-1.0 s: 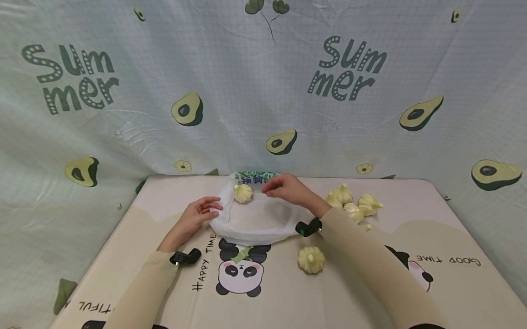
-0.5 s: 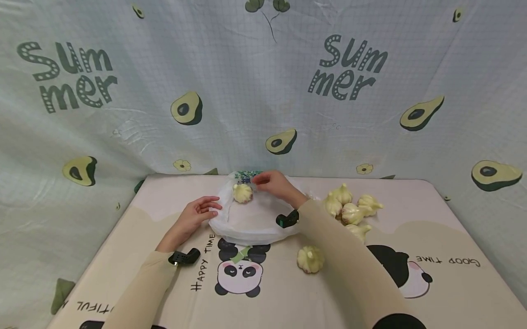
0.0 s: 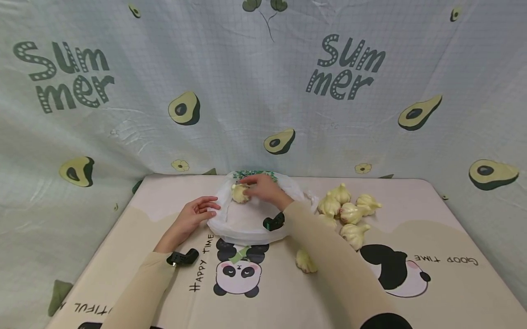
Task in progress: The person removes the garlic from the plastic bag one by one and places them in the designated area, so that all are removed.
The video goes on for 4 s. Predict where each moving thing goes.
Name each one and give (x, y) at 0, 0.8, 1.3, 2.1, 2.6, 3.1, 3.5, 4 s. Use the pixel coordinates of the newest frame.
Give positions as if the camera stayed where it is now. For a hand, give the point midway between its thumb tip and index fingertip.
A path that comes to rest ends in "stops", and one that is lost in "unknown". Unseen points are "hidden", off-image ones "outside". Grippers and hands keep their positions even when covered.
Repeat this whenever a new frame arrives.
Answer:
pale yellow garlic bulb: (240, 194) (239, 195) (240, 194) (250, 202) (259, 215) (273, 242) (283, 257) (289, 260)
right hand: (238, 188) (229, 190) (231, 187) (241, 194) (251, 207) (265, 233) (275, 250) (282, 252)

